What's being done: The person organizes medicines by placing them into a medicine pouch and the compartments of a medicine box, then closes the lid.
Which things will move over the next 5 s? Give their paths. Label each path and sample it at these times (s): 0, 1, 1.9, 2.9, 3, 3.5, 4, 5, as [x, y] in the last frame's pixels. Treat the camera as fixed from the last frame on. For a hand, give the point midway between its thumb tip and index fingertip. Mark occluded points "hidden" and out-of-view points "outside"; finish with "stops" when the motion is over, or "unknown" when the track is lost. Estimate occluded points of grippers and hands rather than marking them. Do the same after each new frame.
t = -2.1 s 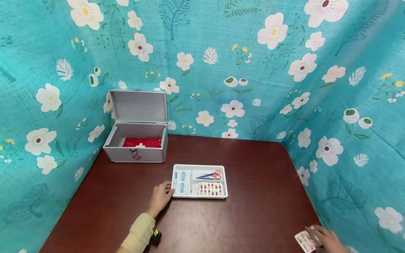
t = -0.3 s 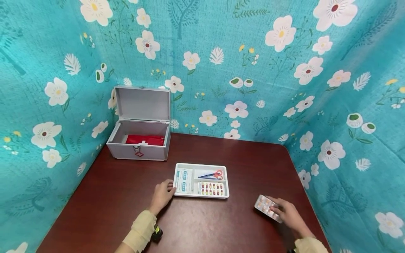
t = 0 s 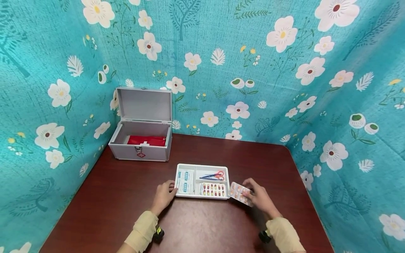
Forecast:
blister pack of orange capsules: [242, 194] [211, 188] [213, 190] [228, 186] [233, 184] [238, 178] [223, 177] [215, 180]
white compartment tray: [202, 181] [202, 181] [203, 183] [217, 175] [222, 173] [225, 166] [209, 167] [203, 172]
silver medicine box with hinged lid: [141, 136] [141, 136] [144, 135] [157, 141] [161, 144] [183, 157] [205, 169] [204, 169]
left hand: [180, 187] [180, 186] [121, 138] [131, 149] [135, 150] [157, 163] [175, 173] [177, 168]
right hand: [246, 191] [218, 183] [232, 184] [244, 184] [248, 182] [254, 175] [239, 172] [234, 171]

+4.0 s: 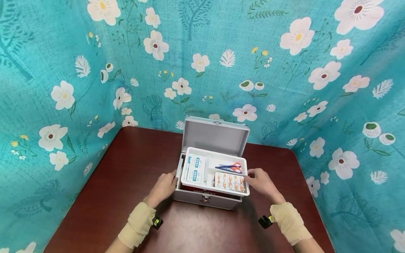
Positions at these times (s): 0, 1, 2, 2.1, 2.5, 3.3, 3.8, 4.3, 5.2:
blister pack of orange capsules: [230, 183] [221, 185] [221, 185] [221, 185] [221, 185] [221, 185] hidden hidden hidden
left hand: [180, 178] [183, 172] [184, 173] [184, 173] [185, 129] [192, 151] [190, 179] [202, 173] [202, 173]
right hand: [247, 178] [241, 177] [243, 173] [243, 172] [256, 129] [246, 159] [240, 184] [240, 183] [215, 191]

